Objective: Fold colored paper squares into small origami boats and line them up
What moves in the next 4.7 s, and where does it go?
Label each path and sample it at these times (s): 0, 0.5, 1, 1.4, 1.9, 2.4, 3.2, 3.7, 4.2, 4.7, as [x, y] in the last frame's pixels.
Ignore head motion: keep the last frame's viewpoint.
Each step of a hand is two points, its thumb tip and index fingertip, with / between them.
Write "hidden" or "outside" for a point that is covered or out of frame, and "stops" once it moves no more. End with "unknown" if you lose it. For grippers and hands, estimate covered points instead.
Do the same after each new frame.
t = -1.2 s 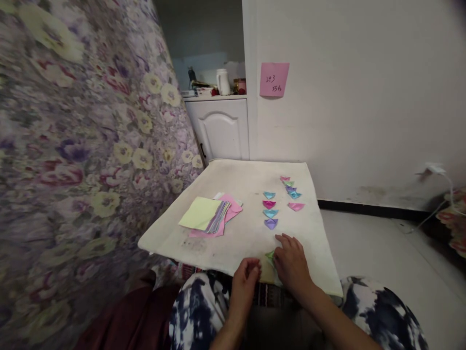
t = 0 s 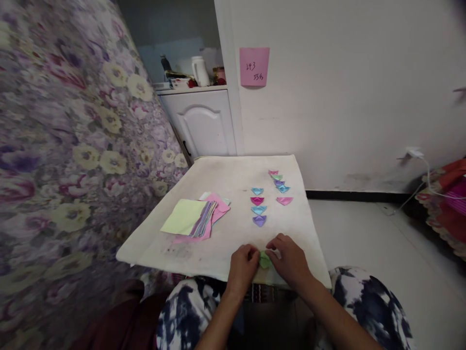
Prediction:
light green origami boat: [265, 261] [259, 259] [267, 237] [275, 216] stops
pale yellow paper square: [184, 217] [184, 217] [184, 217] [184, 217] [184, 217] [184, 217] [182, 219] [181, 219] [180, 217] [249, 259]
left hand: [256, 252]/[259, 257] [250, 256]/[256, 257] [250, 256]/[254, 256] [249, 255]/[253, 256] [250, 255]/[253, 257] [189, 232]/[192, 230] [193, 233]/[191, 232] [191, 232]/[190, 234] [175, 230]/[180, 230] [257, 290]/[263, 288]
right hand: [270, 251]/[269, 250] [266, 254]/[265, 258] [272, 234]/[272, 238] [280, 211]/[279, 215] [284, 208]/[280, 209] [253, 261]/[253, 263] [252, 258]/[252, 260] [252, 257]/[251, 259] [250, 257]/[251, 259] [256, 261]/[250, 254]

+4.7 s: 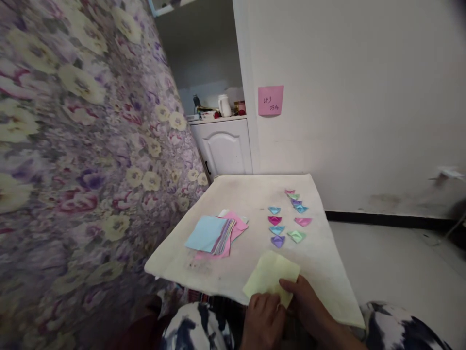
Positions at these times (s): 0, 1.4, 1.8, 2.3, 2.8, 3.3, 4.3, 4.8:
pale yellow paper square: [272, 278] [289, 304] [284, 296] [273, 291] [260, 281] [258, 282] [258, 285] [264, 280]
left hand: [282, 313]/[287, 313] [281, 295]/[278, 285] [275, 292]/[273, 284] [275, 291]/[277, 288] [267, 283]/[263, 273] [266, 285]/[263, 275] [272, 290]/[265, 274] [270, 289]/[273, 287]
right hand: [280, 280]/[273, 274] [285, 286]/[284, 267] [286, 285]/[282, 268] [287, 286]/[282, 269] [292, 279]/[282, 260] [287, 289]/[280, 289] [284, 295]/[282, 294] [286, 283]/[291, 289]

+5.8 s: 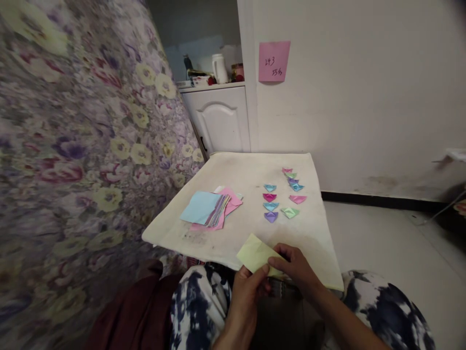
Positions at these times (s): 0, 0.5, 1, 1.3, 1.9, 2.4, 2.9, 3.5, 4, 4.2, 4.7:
pale yellow paper square: [260, 257] [258, 262] [260, 265] [262, 266] [262, 270] [263, 270] [260, 266] [260, 268] [262, 271] [262, 271] [259, 260]
left hand: [267, 264]/[268, 264] [251, 257]/[246, 237] [249, 257]/[242, 236] [250, 261]/[249, 261] [262, 274]/[258, 263] [260, 268]/[258, 261] [255, 265]/[252, 255] [253, 261]/[252, 259] [254, 265]/[256, 262] [254, 263]/[253, 262] [248, 258]/[246, 248]

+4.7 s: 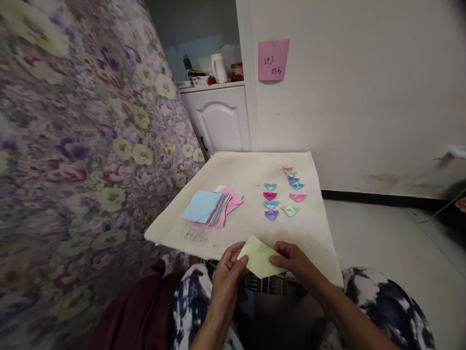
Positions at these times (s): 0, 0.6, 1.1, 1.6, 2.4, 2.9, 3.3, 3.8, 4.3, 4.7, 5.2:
pale yellow paper square: [260, 258] [263, 262] [265, 264] [264, 264] [258, 263] [252, 265] [248, 266] [247, 267] [249, 266] [248, 266] [251, 263]
left hand: [248, 255]/[247, 245] [253, 257]/[248, 247] [258, 262]/[260, 258] [257, 261]/[261, 258] [264, 271]/[264, 262] [261, 272]/[259, 261] [262, 272]/[262, 259] [263, 272]/[264, 259] [262, 271]/[263, 260] [261, 270]/[261, 272] [260, 268]/[259, 264]
right hand: [270, 259]/[278, 261] [270, 262]/[274, 263] [268, 263]/[275, 265] [269, 265]/[270, 263] [273, 265]/[267, 255] [271, 267]/[265, 263] [273, 267]/[265, 269] [271, 267]/[264, 268] [272, 268]/[267, 272] [269, 274]/[262, 280] [267, 269]/[262, 272]

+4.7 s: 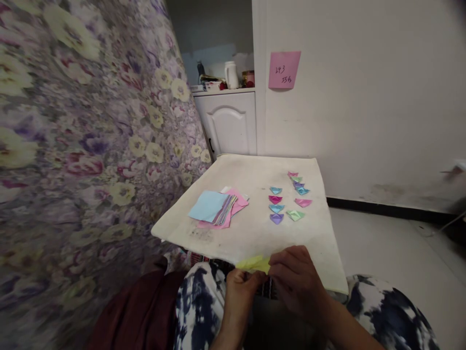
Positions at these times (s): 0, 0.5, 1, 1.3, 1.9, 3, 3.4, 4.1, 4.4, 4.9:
pale yellow paper square: [255, 264] [258, 262] [259, 268] [263, 269] [260, 277] [260, 267] [264, 268] [265, 264] stops
left hand: [267, 269]/[267, 271] [266, 267]/[265, 264] [267, 273]/[264, 273] [257, 277]/[268, 270] [258, 273]/[256, 273] [260, 270]/[257, 268] [265, 269]/[259, 270] [269, 269]/[269, 260] [269, 268]/[266, 257] [270, 270]/[266, 263]
right hand: [276, 273]/[269, 279] [274, 269]/[268, 272] [272, 272]/[263, 275] [279, 273]/[267, 277] [277, 284]/[271, 291] [276, 276]/[265, 261] [270, 266]/[272, 267] [272, 265]/[275, 268] [276, 265]/[277, 262] [282, 264]/[279, 260]

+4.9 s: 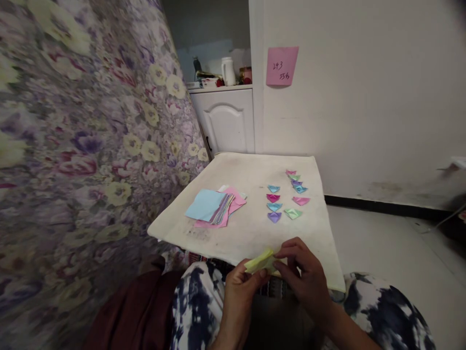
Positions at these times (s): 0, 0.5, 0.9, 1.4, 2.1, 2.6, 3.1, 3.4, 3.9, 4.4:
pale yellow paper square: [261, 262] [261, 260] [260, 259] [261, 259] [262, 260] [257, 256] [263, 263] [265, 261] [267, 267] [272, 270]
left hand: [268, 270]/[263, 262] [269, 269]/[263, 259] [263, 264]/[263, 253] [263, 262]/[264, 254] [258, 259]/[264, 248] [260, 261]/[260, 245] [266, 263]/[267, 252] [265, 264]/[267, 257] [273, 271]/[272, 259] [276, 276]/[276, 261]
right hand: [279, 263]/[277, 260] [275, 264]/[277, 266] [277, 268]/[270, 272] [276, 265]/[272, 269] [276, 274]/[265, 271] [279, 279]/[262, 273] [274, 263]/[273, 250] [271, 268]/[272, 266] [267, 263]/[271, 266] [272, 260]/[273, 265]

